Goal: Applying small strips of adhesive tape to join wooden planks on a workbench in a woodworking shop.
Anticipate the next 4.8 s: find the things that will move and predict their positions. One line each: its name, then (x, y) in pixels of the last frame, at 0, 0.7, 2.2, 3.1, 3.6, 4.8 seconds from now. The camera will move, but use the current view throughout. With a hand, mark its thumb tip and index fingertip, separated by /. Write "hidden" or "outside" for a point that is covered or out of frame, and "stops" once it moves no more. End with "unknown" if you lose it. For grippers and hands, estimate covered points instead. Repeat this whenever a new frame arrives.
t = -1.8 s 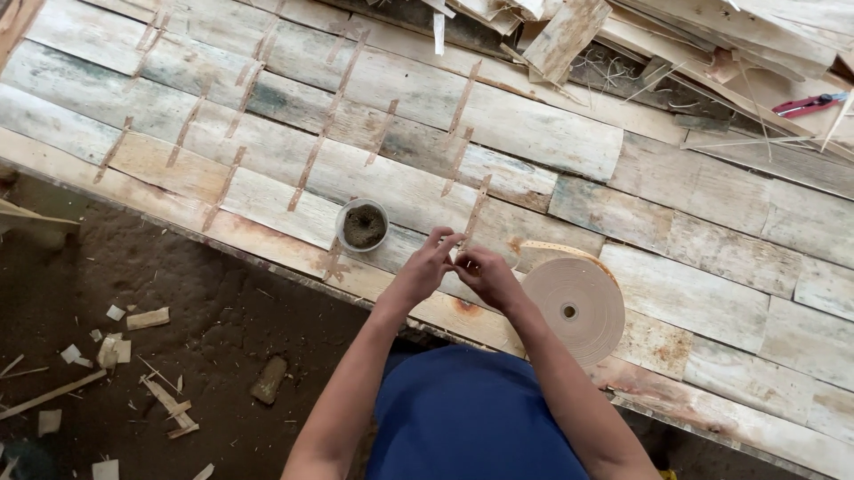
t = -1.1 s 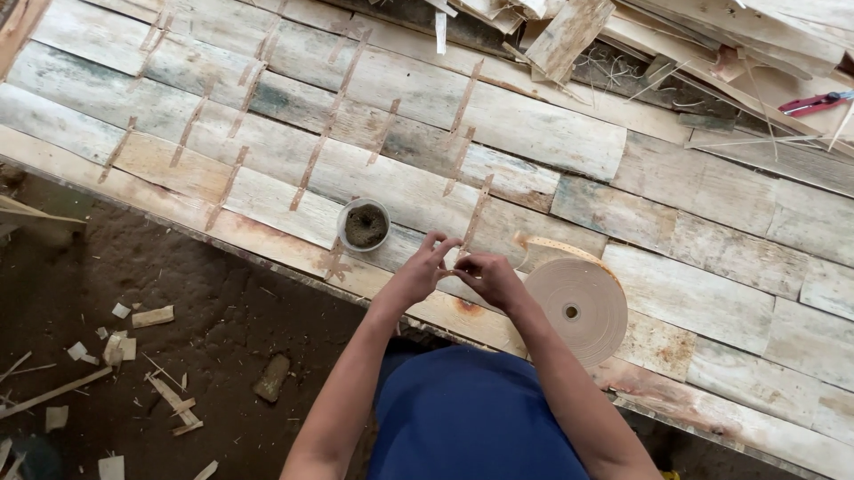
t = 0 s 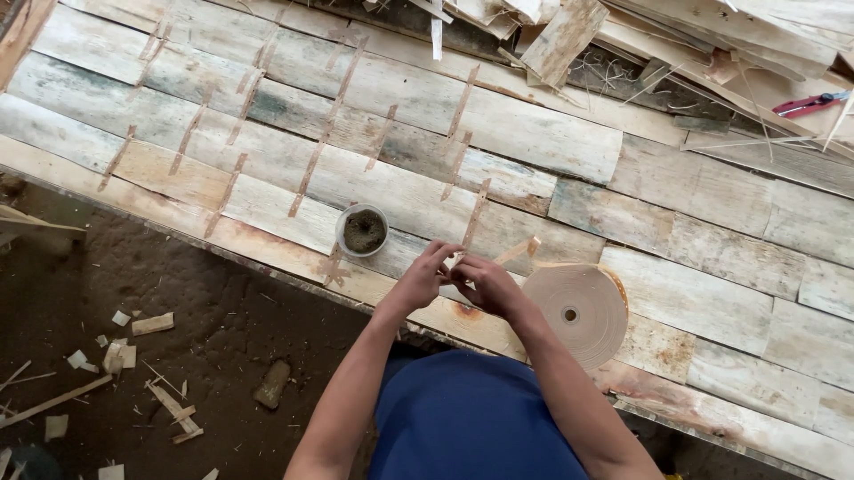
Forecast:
strip of brown perforated tape: (450, 271) (427, 268) (350, 219) (350, 222) (352, 221) (374, 234)
left hand: (444, 276)/(467, 250) (432, 273)/(429, 235) (326, 202)/(327, 191) (356, 268)/(360, 228) (357, 273)/(364, 227) (356, 261)/(362, 221)
right hand: (455, 284)/(456, 281) (515, 219)/(528, 205) (370, 231)/(371, 233) (361, 234)/(365, 245) (369, 238)/(367, 245) (388, 236)/(389, 239)

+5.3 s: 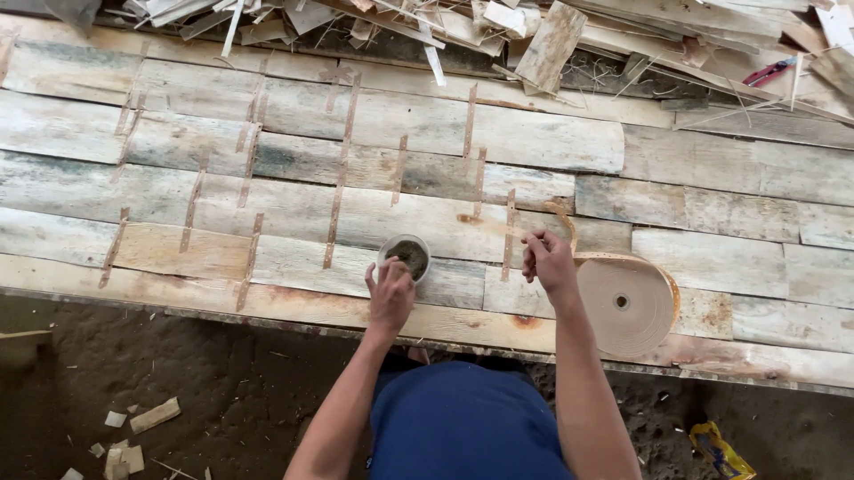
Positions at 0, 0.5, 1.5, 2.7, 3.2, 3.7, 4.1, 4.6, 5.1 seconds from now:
strip of brown perforated tape: (491, 225) (491, 266) (501, 272) (483, 289) stops
left hand: (411, 284)/(410, 287) (435, 277)/(432, 270) (480, 290)/(469, 268) (479, 321)/(463, 319) stops
right hand: (528, 236)/(521, 242) (516, 248)/(516, 262) (530, 251)/(533, 255) (485, 258)/(488, 253) (485, 258)/(489, 253) (485, 256)/(489, 250) (483, 262)/(491, 252) (483, 277)/(494, 261) (477, 279)/(499, 291)

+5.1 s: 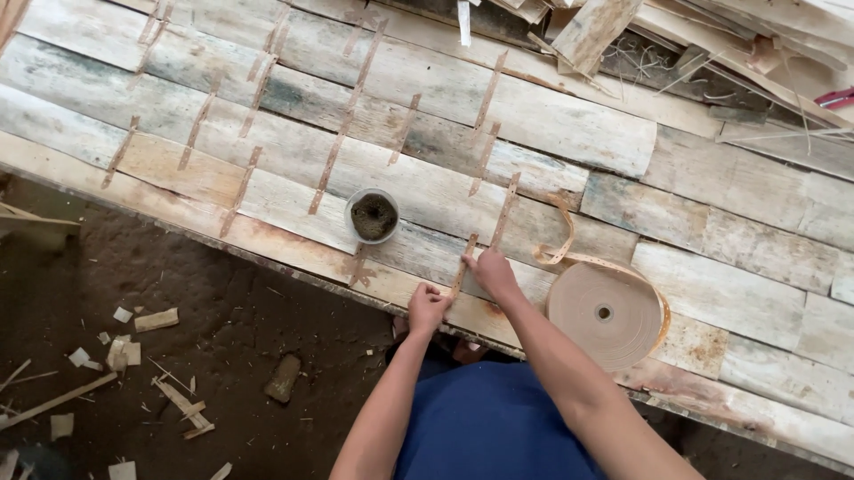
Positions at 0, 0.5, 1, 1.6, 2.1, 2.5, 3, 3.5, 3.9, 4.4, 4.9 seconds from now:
left hand: (450, 301)/(439, 296) (451, 303)/(441, 299) (435, 304)/(438, 295) (439, 313)/(455, 287) (451, 307)/(457, 291) (456, 312)/(458, 300) (452, 317)/(458, 295) (449, 318)/(458, 285) (451, 317)/(459, 288) (444, 324)/(457, 291) (449, 318)/(451, 316)
right hand: (460, 257)/(481, 274) (457, 271)/(472, 291) (457, 285)/(469, 307) (465, 285)/(465, 270) (468, 282)/(462, 259) (467, 273)/(464, 249) (467, 272)/(472, 239) (466, 261)/(468, 238) (479, 267)/(468, 240) (485, 272)/(470, 240) (502, 273)/(503, 277)

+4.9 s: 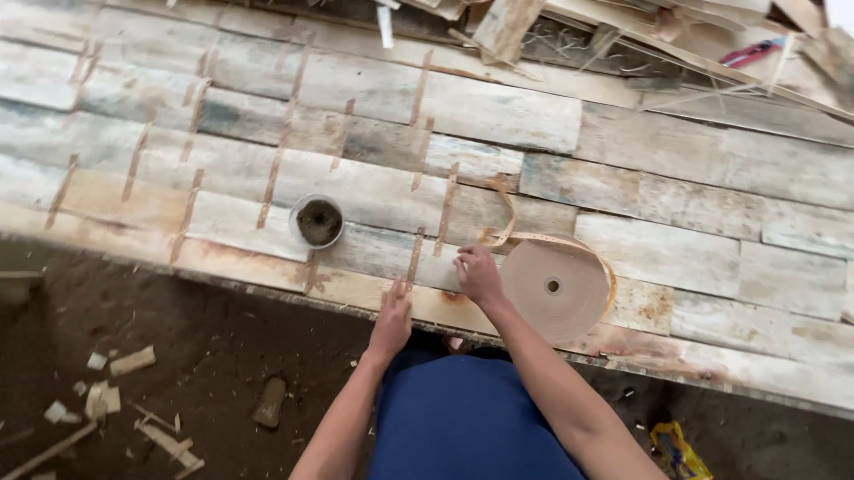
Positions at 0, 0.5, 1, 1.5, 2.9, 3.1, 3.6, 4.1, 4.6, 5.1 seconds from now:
small plastic cup with dark sponge: (318, 221) (318, 221) (312, 215) (336, 204) (410, 213) stops
strip of brown perforated tape: hidden hidden hidden (502, 200) (428, 205) (426, 207) (420, 203) (426, 217) (429, 225) (420, 224)
left hand: (408, 311)/(410, 307) (401, 277)/(381, 285) (340, 223)/(346, 204) (354, 223)/(355, 198) (409, 191)/(386, 162) (406, 190)/(383, 162) (391, 185)/(373, 161) (409, 199)/(394, 159) (441, 217)/(459, 183) (442, 205)/(449, 177)
right hand: (454, 259)/(457, 263) (498, 262)/(495, 270) (518, 231)/(520, 230) (513, 216)/(519, 219) (460, 218)/(456, 225) (460, 216)/(456, 220) (468, 214)/(469, 212) (461, 215)/(465, 213) (446, 218)/(449, 213) (447, 210)/(441, 206)

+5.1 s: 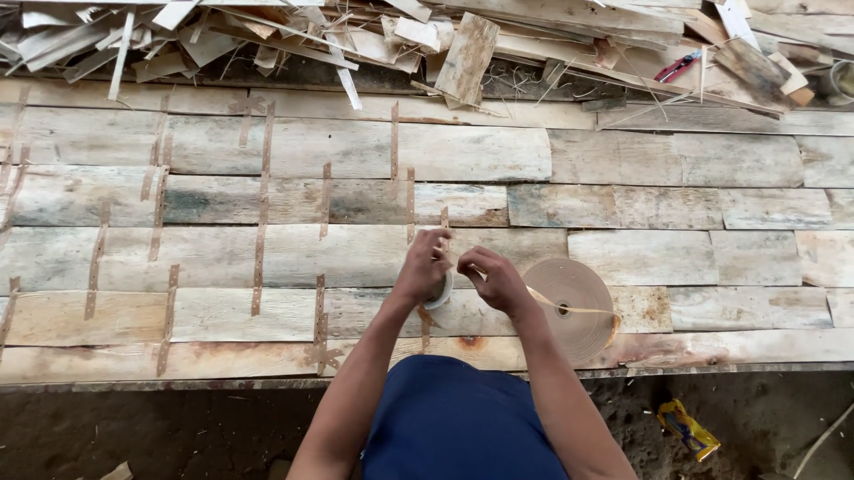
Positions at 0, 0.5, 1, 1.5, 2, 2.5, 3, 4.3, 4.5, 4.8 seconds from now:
strip of brown perforated tape: (434, 287) (417, 282) (416, 293) (412, 293) (406, 283) (407, 285) (405, 282) (430, 284) (429, 283) (445, 286)
left hand: (448, 262)/(451, 234) (431, 268)/(423, 232) (435, 283)/(430, 243) (432, 282)/(427, 244) (430, 302)/(432, 276) (430, 320)/(433, 280) (430, 323)/(431, 276) (431, 316)/(428, 271) stops
right hand: (459, 269)/(454, 267) (563, 218)/(601, 192) (438, 285)/(435, 283) (433, 281)/(436, 284) (433, 286)/(433, 301) (437, 288)/(435, 302) (436, 285)/(434, 301) (455, 293)/(453, 297) (464, 293)/(462, 297) (481, 291)/(480, 294)

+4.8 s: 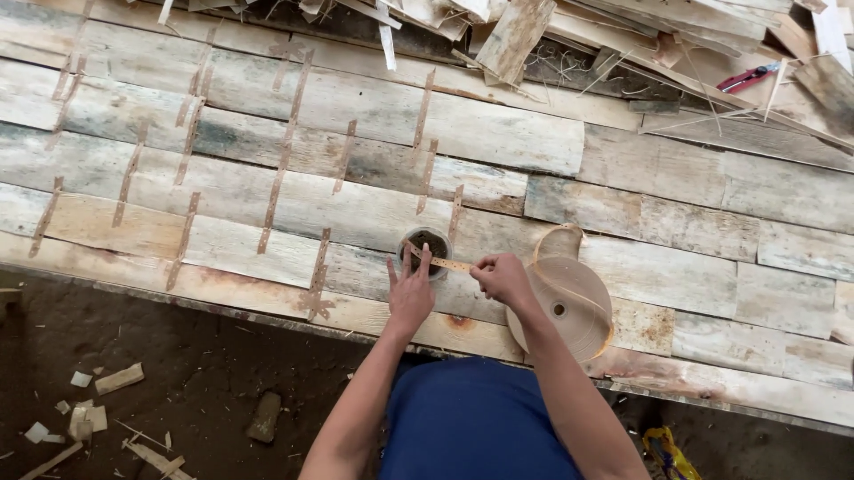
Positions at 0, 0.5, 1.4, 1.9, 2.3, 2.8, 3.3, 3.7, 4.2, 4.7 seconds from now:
strip of brown perforated tape: (440, 261) (461, 263) (521, 269) (527, 261) (521, 245) (527, 238) (521, 226) (527, 216) (529, 218) (539, 201)
left hand: (425, 288)/(427, 245) (426, 290)/(428, 246) (518, 267)/(523, 251) (516, 263)/(521, 227) (517, 248)/(507, 213) (519, 243)/(509, 210) (504, 245)/(493, 219) (503, 240)/(493, 222) stops
right hand: (473, 272)/(472, 275) (498, 268)/(496, 274) (523, 270)/(528, 273) (534, 258)/(533, 256) (531, 254)/(533, 225) (532, 243)/(534, 219) (557, 219)/(566, 198) (564, 207)/(570, 188) (567, 203)/(570, 188) (576, 167)/(582, 155)

